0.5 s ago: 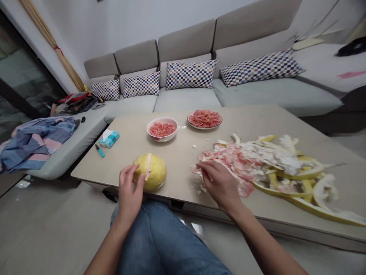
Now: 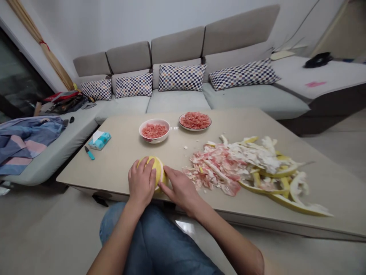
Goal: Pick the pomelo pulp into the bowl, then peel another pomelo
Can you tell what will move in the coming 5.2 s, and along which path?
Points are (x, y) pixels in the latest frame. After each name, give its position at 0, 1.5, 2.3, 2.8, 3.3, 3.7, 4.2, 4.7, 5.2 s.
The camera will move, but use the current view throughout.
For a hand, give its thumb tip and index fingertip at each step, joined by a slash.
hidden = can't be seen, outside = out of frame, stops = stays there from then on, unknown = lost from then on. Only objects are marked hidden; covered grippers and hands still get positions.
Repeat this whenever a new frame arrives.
yellow pomelo: (150, 174) (148, 176) (150, 178) (155, 178) (156, 179) (157, 180) (155, 183) stops
left hand: (152, 169)/(153, 160) (145, 177)/(149, 167) (150, 180)/(148, 167) (158, 171)/(152, 161) (160, 177)/(154, 165) (159, 179)/(153, 167) (159, 185)/(153, 171) (157, 191)/(150, 176) (159, 191)/(152, 175)
right hand: (161, 182)/(160, 170) (161, 175)/(161, 174) (162, 176)/(164, 180) (166, 173)/(167, 175) (169, 172)/(170, 175) (167, 171)/(169, 173) (169, 168)/(168, 168) (166, 173)/(162, 170) (164, 170)/(166, 173)

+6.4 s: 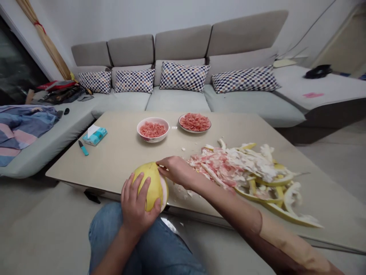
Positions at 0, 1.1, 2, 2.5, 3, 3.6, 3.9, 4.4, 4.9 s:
yellow pomelo: (149, 187) (146, 184) (149, 172) (151, 170) (150, 171) (150, 172) (149, 172) (152, 174) (152, 174)
left hand: (155, 196)/(150, 180) (145, 184)/(142, 170) (154, 154)/(155, 155) (158, 151)/(156, 155) (154, 150)/(154, 154) (151, 153)/(152, 153) (152, 155)/(153, 154) (155, 157)/(154, 155) (154, 159)/(153, 155)
right hand: (160, 168)/(160, 172) (195, 149)/(189, 146) (160, 176)/(158, 178) (167, 177)/(163, 178) (162, 174)/(161, 177) (158, 178)/(160, 166) (162, 177)/(163, 176) (166, 178)/(164, 174) (166, 175)/(162, 173)

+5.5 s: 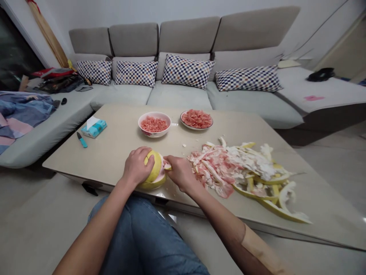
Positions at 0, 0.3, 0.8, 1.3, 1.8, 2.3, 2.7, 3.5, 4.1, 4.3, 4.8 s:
yellow pomelo: (152, 170) (152, 170) (151, 174) (152, 176) (151, 176) (151, 176) (153, 175) (155, 178) stops
short strip of pomelo peel: (167, 166) (168, 167) (172, 177) (178, 170) (218, 155) hidden hidden hidden hidden hidden hidden
left hand: (151, 156)/(153, 150) (152, 158)/(153, 152) (150, 164)/(148, 155) (153, 166)/(153, 156) (152, 166)/(152, 156) (155, 168)/(155, 157) (158, 167)/(158, 156) (163, 174)/(165, 163) (163, 174)/(166, 164) (163, 175)/(167, 164) (159, 175)/(162, 163)
right hand: (168, 167)/(162, 162) (167, 167)/(163, 165) (167, 172)/(162, 175) (172, 168)/(166, 172) (219, 159)/(221, 146) (164, 174)/(162, 169) (165, 171)/(166, 174) (168, 175)/(166, 174) (170, 173)/(165, 170) (170, 172)/(167, 173) (169, 170)/(164, 167)

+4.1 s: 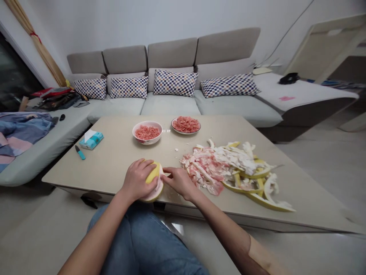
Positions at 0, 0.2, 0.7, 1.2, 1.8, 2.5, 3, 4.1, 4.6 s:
yellow pomelo: (149, 182) (149, 181) (149, 181) (151, 181) (150, 182) (144, 185) (143, 184) (140, 171) (138, 171)
small piece of pomelo peel: hidden hidden hidden hidden (162, 168) (173, 151) (176, 159) stops
left hand: (156, 176)/(158, 167) (156, 177)/(159, 167) (152, 178)/(154, 167) (157, 178)/(160, 167) (153, 182)/(157, 170) (140, 189)/(144, 175) (138, 187)/(142, 174) (136, 153)/(140, 153) (135, 153)/(139, 154)
right hand: (163, 175)/(159, 173) (163, 174)/(161, 176) (162, 172)/(157, 170) (164, 170)/(163, 171) (161, 169)/(161, 172) (170, 160)/(166, 152) (154, 167)/(151, 168) (149, 169)/(146, 171) (148, 168)/(149, 169)

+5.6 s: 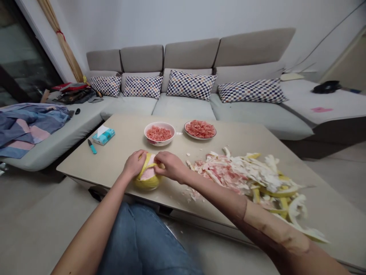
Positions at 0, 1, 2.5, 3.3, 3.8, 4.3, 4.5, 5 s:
yellow pomelo: (148, 172) (151, 173) (155, 180) stops
long curved strip of pomelo peel: (152, 166) (169, 165) (177, 192) (174, 193) (178, 194) (183, 195) (180, 191) (176, 187)
left hand: (145, 153)/(149, 154) (146, 157)/(149, 155) (159, 183)/(156, 165) (159, 189)/(158, 170) (161, 190)/(162, 171) (158, 190)/(161, 171) stops
right hand: (156, 168)/(156, 164) (167, 165)/(161, 163) (167, 170)/(167, 172) (169, 177)/(162, 171) (168, 170)/(167, 171) (170, 170)/(170, 173) (168, 168)/(168, 170) (166, 166)/(167, 168)

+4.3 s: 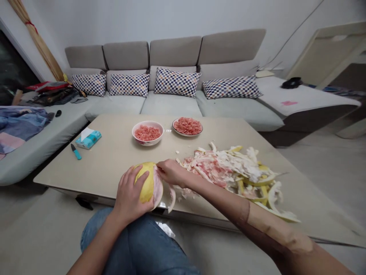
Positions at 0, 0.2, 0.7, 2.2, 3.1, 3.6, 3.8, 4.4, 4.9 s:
yellow pomelo: (147, 186) (146, 185) (146, 185) (144, 189) (142, 192) (133, 191) (135, 191) (134, 184) (143, 173)
long curved strip of pomelo peel: (173, 195) (170, 191) (166, 187) (172, 183) (166, 191) (183, 182) (198, 171) (202, 167) (205, 164)
left hand: (147, 193)/(149, 173) (148, 192)/(149, 172) (146, 191)/(147, 172) (141, 198)/(143, 178) (137, 204)/(139, 183) (125, 203)/(124, 183) (127, 200)/(127, 180) (128, 187)/(126, 170) (138, 159)/(140, 155)
right hand: (159, 171)/(160, 174) (157, 169)/(158, 171) (155, 167)/(156, 169) (153, 169)/(153, 173) (155, 169)/(154, 176) (160, 164)/(156, 165) (181, 142)/(175, 145) (193, 156)/(186, 153) (156, 180)/(151, 178)

